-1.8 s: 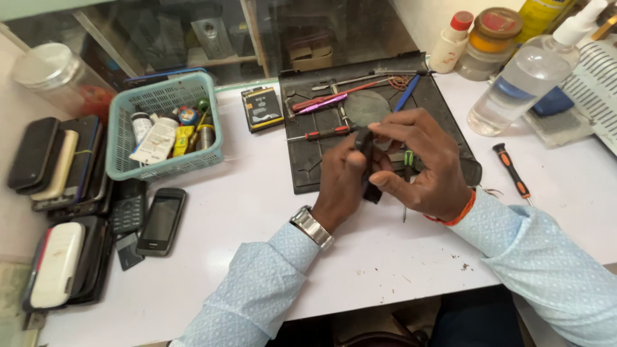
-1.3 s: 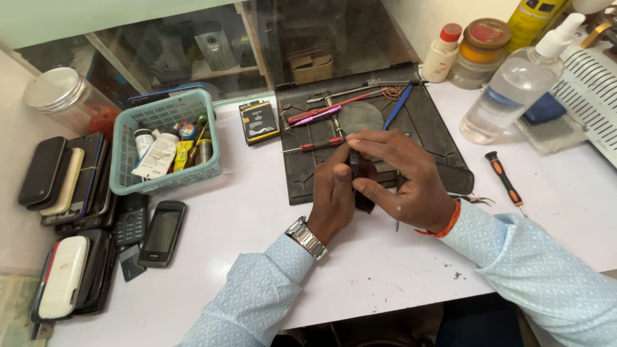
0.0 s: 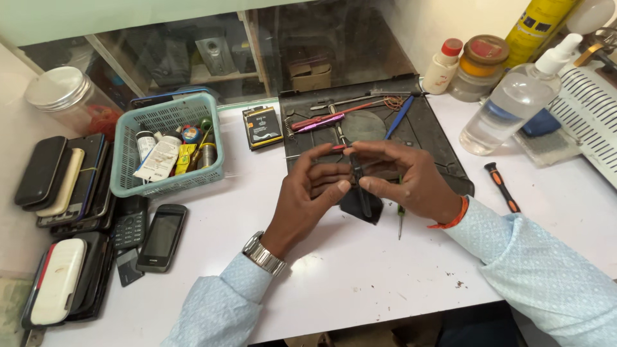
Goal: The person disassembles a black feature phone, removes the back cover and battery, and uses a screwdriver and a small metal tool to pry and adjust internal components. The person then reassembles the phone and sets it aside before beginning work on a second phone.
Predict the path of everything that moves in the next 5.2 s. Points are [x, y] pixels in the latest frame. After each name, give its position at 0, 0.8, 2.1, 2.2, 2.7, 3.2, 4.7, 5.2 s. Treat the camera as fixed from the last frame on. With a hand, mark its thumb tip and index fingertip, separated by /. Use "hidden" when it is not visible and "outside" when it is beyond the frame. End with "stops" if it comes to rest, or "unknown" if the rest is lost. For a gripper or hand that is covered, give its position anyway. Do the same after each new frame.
black feature phone: [358, 178] [359, 200] [356, 199] [355, 200] [347, 203] [344, 200] [354, 184] [357, 185]
left hand: [345, 184]/[334, 148] [356, 199]/[353, 172] [356, 216]/[354, 180] [356, 215]/[353, 179] [331, 163]/[337, 151] [314, 152]/[320, 142] [349, 191]/[340, 148] [355, 189]/[340, 150]
right hand: [365, 184]/[356, 143] [363, 205]/[353, 183] [362, 220]/[353, 197] [363, 219]/[355, 196] [360, 182]/[352, 162] [345, 220]/[347, 177] [357, 207]/[347, 178] [361, 199]/[343, 182]

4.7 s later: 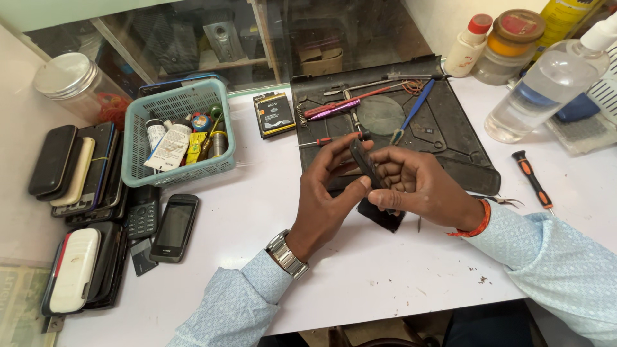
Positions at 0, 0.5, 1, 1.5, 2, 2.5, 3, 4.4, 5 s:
black feature phone: [371, 173] [375, 175] [382, 167] [382, 162] [375, 165] [354, 156] [378, 184] [378, 193] [341, 163]
left hand: [367, 182]/[357, 135] [373, 179]/[357, 138] [364, 172]/[352, 133] [357, 169]/[349, 133] [361, 163]/[369, 134] [340, 150]/[328, 117] [359, 161]/[377, 163] [390, 203]/[381, 167] [359, 165]/[341, 142]
right hand: [375, 198]/[363, 167] [380, 190]/[359, 172] [402, 153]/[362, 178] [409, 144]/[368, 172] [399, 154]/[368, 175] [393, 161]/[375, 184] [372, 215]/[373, 162] [391, 225]/[386, 188] [375, 233]/[396, 203]

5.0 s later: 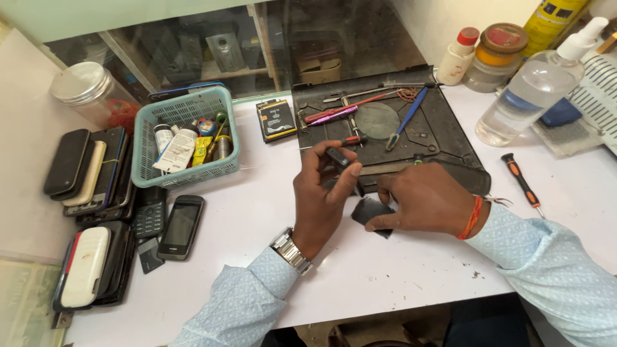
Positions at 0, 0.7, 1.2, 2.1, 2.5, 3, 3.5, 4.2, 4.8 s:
black feature phone: [340, 164] [353, 169] [358, 182] [363, 194] [362, 194] [362, 194] [363, 193] [364, 193] [363, 187]
thin flat black sheet: [373, 216] [389, 160] [400, 158] [407, 174] [409, 177] [410, 176] [406, 178] [406, 181] [402, 172]
left hand: [358, 166]/[340, 145] [374, 179]/[353, 150] [383, 193]/[365, 176] [396, 223]/[391, 196] [396, 225]/[387, 196] [396, 223]/[389, 193] [396, 216]/[379, 196] [394, 207]/[377, 200] [390, 199]/[376, 188]
right hand: [373, 231]/[393, 203] [390, 162]/[393, 147] [404, 158]/[406, 147] [399, 188]/[400, 177] [393, 186]/[403, 176] [391, 185]/[403, 175] [390, 183]/[400, 175] [385, 186]/[394, 177] [385, 182]/[394, 172]

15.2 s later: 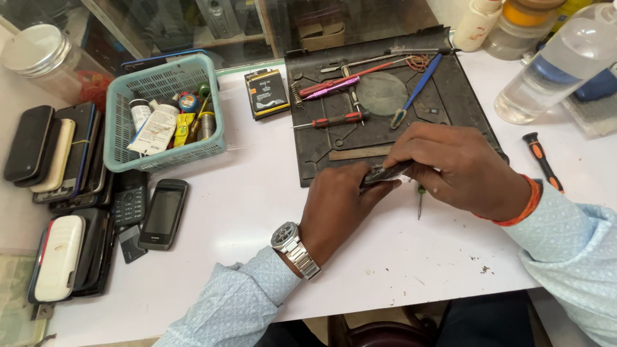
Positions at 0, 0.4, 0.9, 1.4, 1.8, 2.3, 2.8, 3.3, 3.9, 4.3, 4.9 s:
black feature phone: [383, 173] [371, 170] [371, 178] [358, 169] [355, 170] [361, 174] [331, 155] [235, 122] [244, 124] [254, 127] [265, 129]
thin flat black sheet: [400, 166] [402, 136] [387, 136] [375, 184] stops
green and black screwdriver: [421, 183] [421, 183] [421, 183] [421, 183] [424, 179] [453, 112] [451, 89] [408, 159] [407, 190] [391, 238] [399, 197]
left hand: [393, 189]/[368, 189] [390, 177]/[370, 171] [401, 191]/[378, 165] [389, 181]/[366, 162] [387, 177]/[364, 162] [391, 182]/[371, 167] [364, 155]/[351, 157] [257, 103]/[265, 121] [261, 106]/[273, 117] [274, 111]/[279, 112] [287, 115]/[291, 118]
right hand: [403, 173]/[391, 161] [404, 145]/[405, 134] [389, 154]/[390, 114] [407, 155]/[446, 163] [410, 171]/[436, 185] [434, 133]/[446, 109] [438, 95]/[448, 83] [398, 171]/[401, 158] [410, 129]/[415, 122] [372, 253]/[346, 198] [372, 215]/[388, 194]

